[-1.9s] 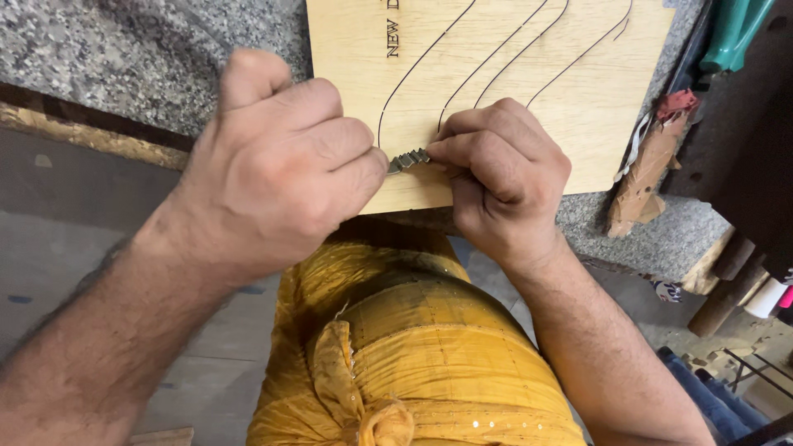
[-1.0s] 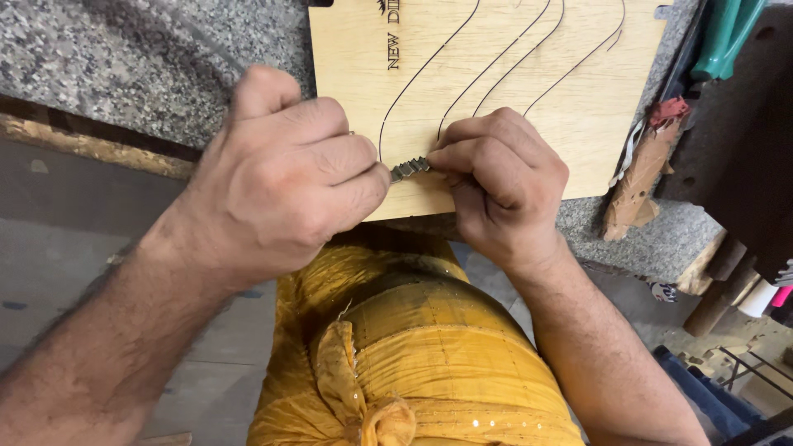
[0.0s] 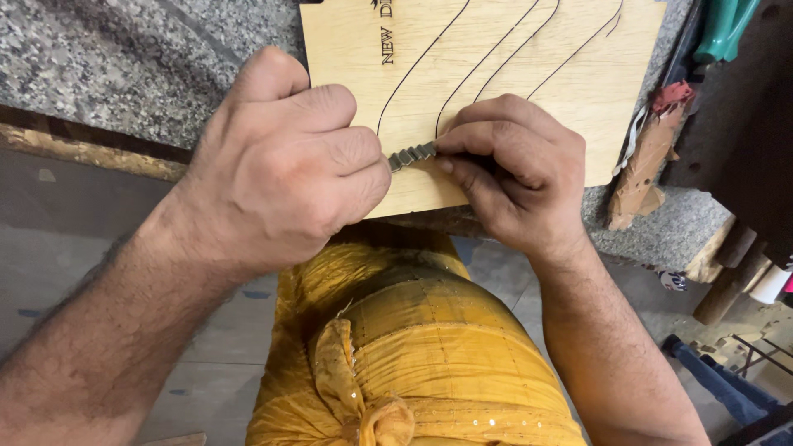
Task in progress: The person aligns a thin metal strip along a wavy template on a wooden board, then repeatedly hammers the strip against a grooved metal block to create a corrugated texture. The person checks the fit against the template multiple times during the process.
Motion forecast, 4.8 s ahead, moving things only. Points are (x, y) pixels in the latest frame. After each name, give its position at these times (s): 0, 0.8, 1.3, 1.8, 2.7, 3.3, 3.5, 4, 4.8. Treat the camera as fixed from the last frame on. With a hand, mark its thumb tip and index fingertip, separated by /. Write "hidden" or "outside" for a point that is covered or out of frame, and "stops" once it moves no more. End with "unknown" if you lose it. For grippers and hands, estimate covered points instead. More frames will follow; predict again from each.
thin metal strip with corrugated end: (410, 156) (398, 134) (396, 135) (396, 135) (392, 136) stops
left hand: (380, 172)/(361, 178) (344, 142)/(357, 143) (341, 146)/(355, 145) (341, 143)/(354, 145) (338, 143)/(352, 147) (337, 157)/(352, 148) (338, 154)/(351, 148) (339, 155)/(351, 151) (335, 152)/(348, 154)
right hand: (437, 155)/(446, 142) (423, 174)/(415, 166) (421, 180)/(410, 168) (417, 181)/(405, 168) (412, 193)/(398, 179) (424, 171)/(429, 150) (417, 175)/(417, 151) (411, 179)/(410, 154) (398, 188)/(395, 162)

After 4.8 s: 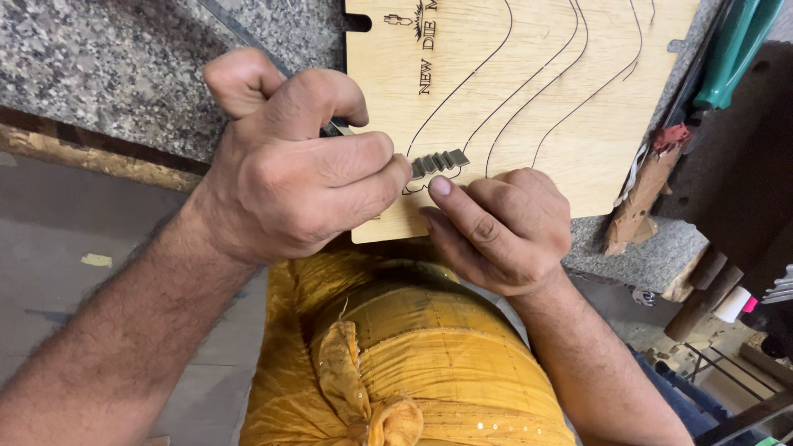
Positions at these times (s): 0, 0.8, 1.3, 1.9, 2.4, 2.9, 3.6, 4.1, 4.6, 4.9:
thin metal strip with corrugated end: (436, 162) (433, 161) (444, 183) (437, 179) (440, 175) (439, 175) (441, 177) (447, 185) (448, 183) (451, 180)
left hand: (379, 169)/(390, 171) (383, 163)/(390, 172) (419, 187)/(400, 202) (427, 194)/(410, 201) (421, 187)/(408, 201) (427, 189)/(405, 211) (438, 189)/(411, 211) (434, 190)/(407, 209) (434, 179)/(400, 210) (427, 175)/(395, 206)
right hand: (429, 204)/(435, 182) (475, 194)/(491, 166) (471, 187)/(477, 171) (459, 182)/(469, 171) (462, 179)/(471, 166) (461, 182)/(471, 166) (464, 177)/(472, 161) (468, 182)/(477, 168) stops

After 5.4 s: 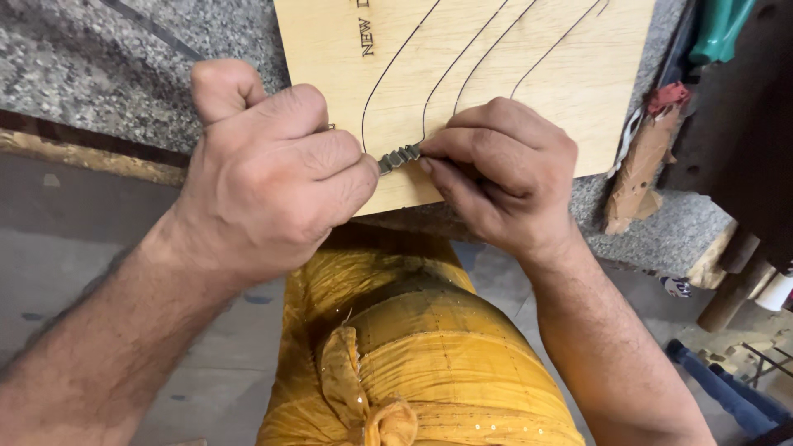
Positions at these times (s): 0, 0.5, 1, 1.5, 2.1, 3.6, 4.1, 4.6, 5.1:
thin metal strip with corrugated end: (398, 159) (539, 241) (711, 217) outside outside outside outside outside (646, 238)
cross-peen hammer with wooden handle: (731, 294) (731, 294) (731, 294) (738, 226) (709, 210) (692, 361) (684, 355) (700, 359) (734, 230)
left hand: (362, 163)/(353, 181) (513, 251)/(522, 233) (710, 257)/(706, 240) (786, 266)/(786, 257) (792, 252)/outside outside (787, 250)/outside outside (628, 264)/(671, 192)
right hand: (425, 156)/(430, 143) (553, 224)/(573, 238) (672, 309)/(695, 330) (694, 268)/(717, 269) (684, 255)/(698, 257) (671, 424)/(734, 410) (682, 433)/(713, 408) (675, 422)/(747, 407) (703, 285)/(747, 267)

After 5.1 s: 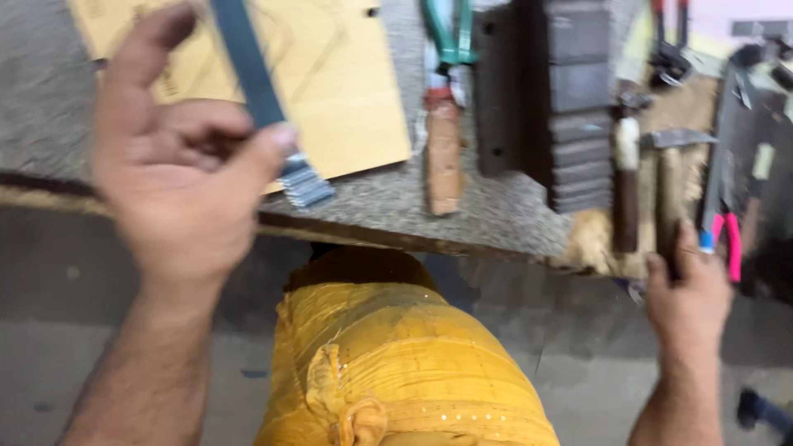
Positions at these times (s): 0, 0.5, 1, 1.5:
thin metal strip with corrugated end: (264, 105) (224, 172) (216, 153) (212, 149)
cross-peen hammer with wooden handle: (670, 198) (622, 251) stops
left hand: (273, 131)/(235, 63) (196, 164)/(196, 160) (182, 147)/(186, 161) (170, 150)/(173, 157)
right hand: (657, 262)/(689, 230) (381, 204)/(378, 183) (264, 140)/(239, 136) (272, 144)/(238, 135)

